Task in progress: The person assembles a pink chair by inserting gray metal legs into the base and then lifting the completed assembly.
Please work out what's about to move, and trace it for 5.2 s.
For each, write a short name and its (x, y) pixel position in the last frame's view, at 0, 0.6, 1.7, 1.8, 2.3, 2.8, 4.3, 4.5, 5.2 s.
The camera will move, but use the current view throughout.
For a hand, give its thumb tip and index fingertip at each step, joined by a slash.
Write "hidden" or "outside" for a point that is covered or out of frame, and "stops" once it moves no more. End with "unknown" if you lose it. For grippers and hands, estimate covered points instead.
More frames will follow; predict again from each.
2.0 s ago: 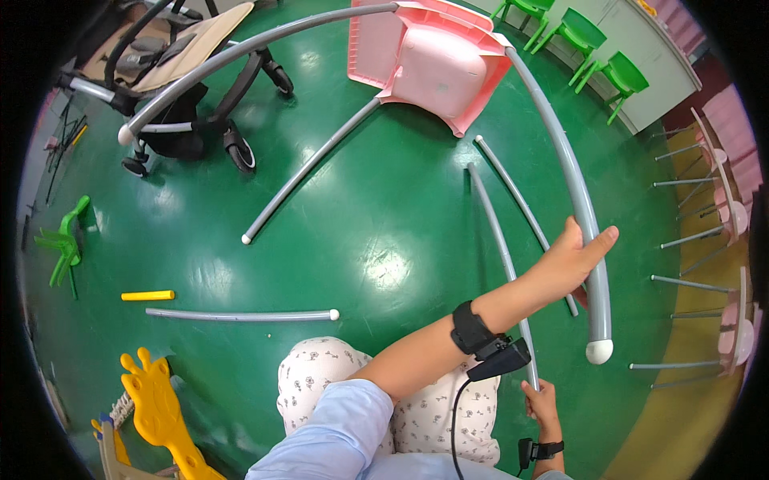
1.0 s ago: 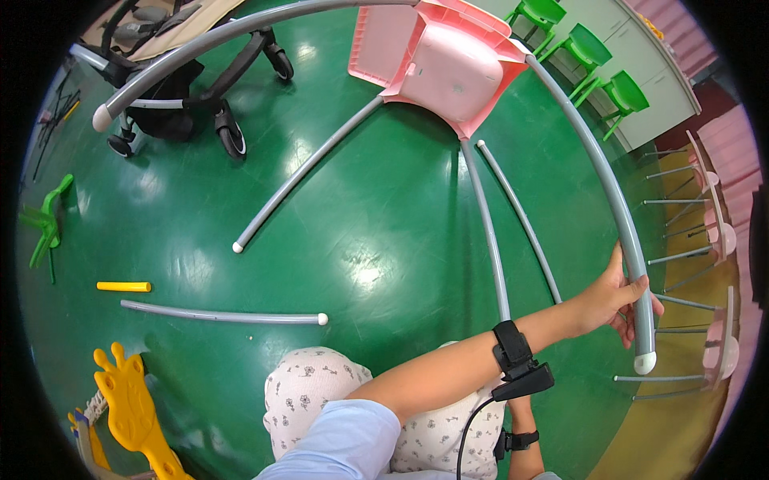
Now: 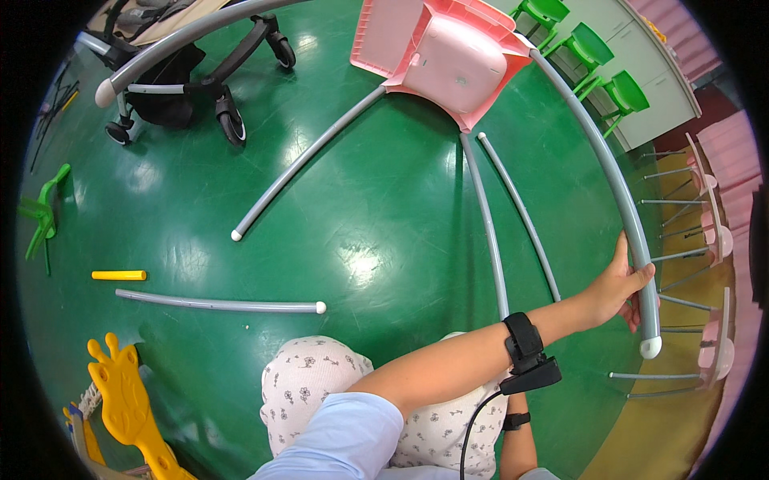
pink high chair: (449, 60) (451, 59) (456, 62) (455, 58) (450, 48) (477, 35) outside outside outside
gray metal chair leg: (494, 244) (498, 243) (475, 237) (477, 235) (472, 228) (490, 238) (556, 209) (610, 205) (693, 145)
left hand: (653, 260)/(631, 226) (654, 264)/(631, 228) (651, 273)/(637, 240) (652, 269)/(643, 242) (645, 247)/(639, 240) (238, 42)/(220, 9) (213, 22)/(223, 11) outside outside
right hand: (506, 349)/(502, 350) (504, 351)/(502, 354) (475, 349)/(475, 354) (472, 347)/(473, 352) (478, 336)/(479, 343) (489, 326)/(488, 339) (568, 293)/(555, 314) (627, 288)/(615, 314) (746, 202)/(752, 230)

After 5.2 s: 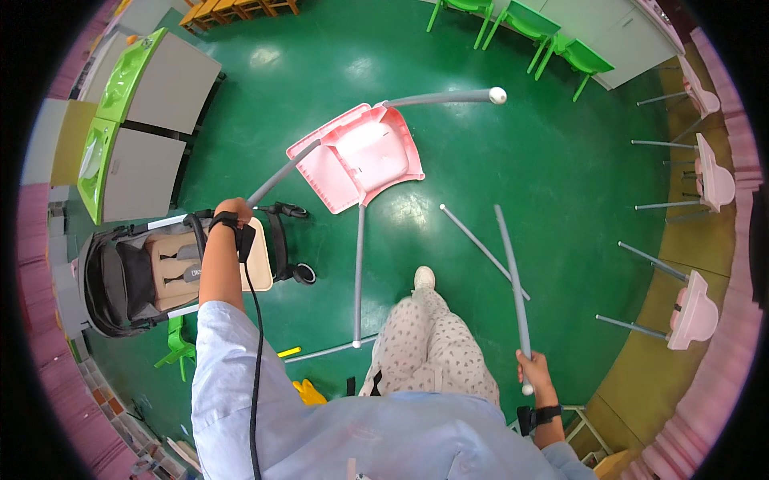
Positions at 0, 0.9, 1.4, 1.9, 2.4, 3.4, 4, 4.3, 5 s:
pink high chair: (364, 154) (356, 143) (354, 140) (354, 140) (336, 119) (304, 148) (307, 139) (313, 138) (314, 138)
gray metal chair leg: (517, 292) (469, 219) (462, 217) (459, 214) (447, 180) (401, 164) (392, 152) (400, 150) (402, 148)
left hand: (239, 218)/(240, 222) (204, 175)/(204, 175) (203, 166)/(202, 165) (202, 163)/(200, 161) (246, 192)/(242, 184) (299, 266)/(292, 277) (302, 260)/(294, 269) stops
right hand: (518, 345)/(520, 355) (513, 274)/(515, 295) (506, 269)/(507, 292) (507, 264)/(504, 286) (508, 208)/(492, 218) (429, 157)/(437, 159) (454, 184)/(442, 162) (452, 162)/(450, 148) (443, 151)/(456, 148)

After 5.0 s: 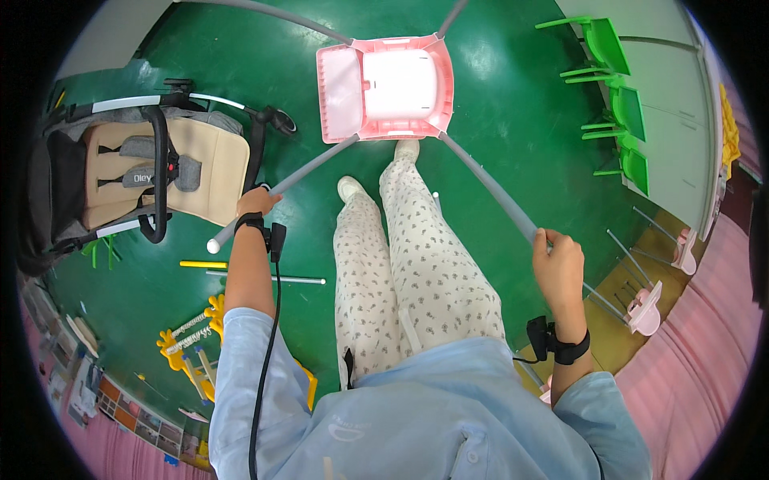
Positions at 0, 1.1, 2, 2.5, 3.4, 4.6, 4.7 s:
pink high chair: (392, 88) (382, 90) (372, 91) (402, 87) (575, 59) (502, 70) (502, 70)
gray metal chair leg: (495, 190) (493, 186) (496, 180) (512, 188) (635, 245) (662, 125) (654, 117)
left hand: (280, 198)/(266, 199) (285, 195)/(270, 197) (292, 196)/(279, 197) (257, 235)/(250, 226) (561, 107)/(545, 98) (384, 32)/(374, 32) (391, 32)/(385, 34)
right hand: (537, 236)/(542, 235) (532, 238)/(550, 244) (550, 227)/(567, 232) (555, 240)/(566, 241) (481, 156)/(512, 85) (684, 182)/(675, 188) (679, 202)/(669, 213)

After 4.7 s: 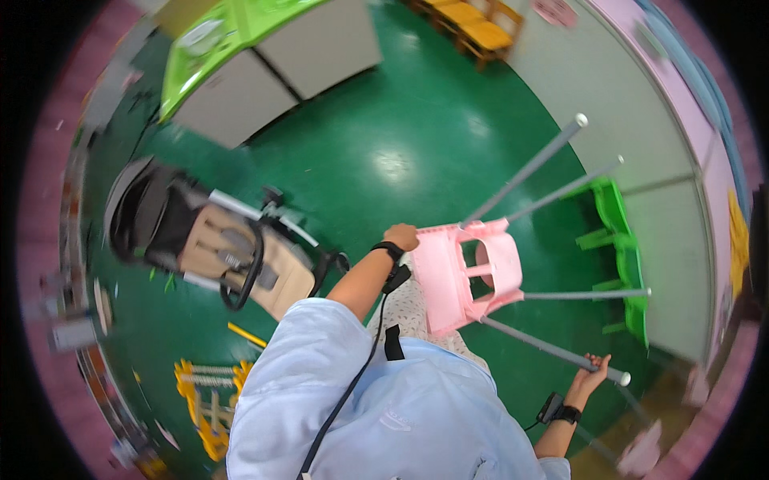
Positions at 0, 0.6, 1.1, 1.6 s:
pink high chair: (471, 274) (506, 257) (540, 272) (568, 266)
gray metal chair leg: (586, 294) (559, 336) (570, 326) (582, 329)
left hand: (415, 238)/(413, 236) (460, 270)/(446, 255) (506, 247)/(505, 237) (558, 248)/(557, 235)
right hand: (616, 355)/(604, 365) (582, 416)/(572, 426) (548, 428)/(541, 434) (538, 439)/(531, 435)

